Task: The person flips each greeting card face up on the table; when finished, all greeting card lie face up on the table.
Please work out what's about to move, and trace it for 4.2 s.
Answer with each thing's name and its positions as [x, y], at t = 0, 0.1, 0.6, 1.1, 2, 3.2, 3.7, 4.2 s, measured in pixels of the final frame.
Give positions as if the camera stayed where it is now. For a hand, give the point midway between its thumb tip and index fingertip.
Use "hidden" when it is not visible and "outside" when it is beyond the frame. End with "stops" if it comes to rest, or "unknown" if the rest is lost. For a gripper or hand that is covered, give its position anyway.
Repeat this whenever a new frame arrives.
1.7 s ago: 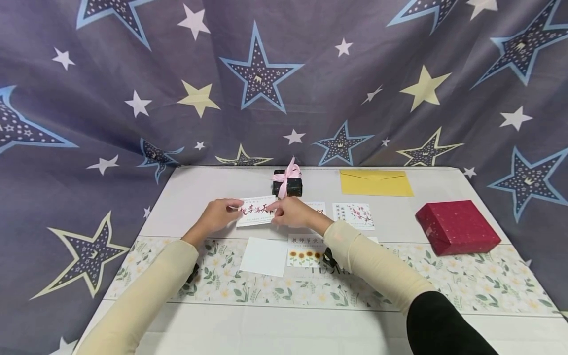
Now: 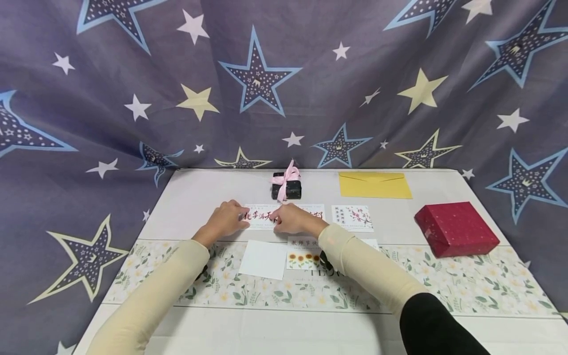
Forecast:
white greeting card with red calligraphy: [264, 259] [264, 259] [264, 259] [264, 259] [263, 259] [262, 256] [261, 241] [254, 234]
left hand: [245, 216] [244, 216] [240, 223] [239, 245] [242, 258] [239, 256] [236, 247] [229, 231]
right hand: [266, 224] [266, 223] [268, 225] [274, 235] [275, 249] [272, 245] [270, 234] [266, 226]

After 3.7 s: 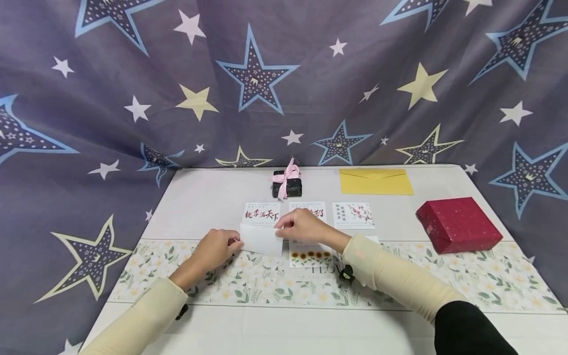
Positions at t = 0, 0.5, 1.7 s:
white greeting card with red calligraphy: [262, 240] [255, 233] [252, 246]
left hand: [236, 246] [230, 230] [234, 241]
right hand: [270, 233] [265, 224] [258, 253]

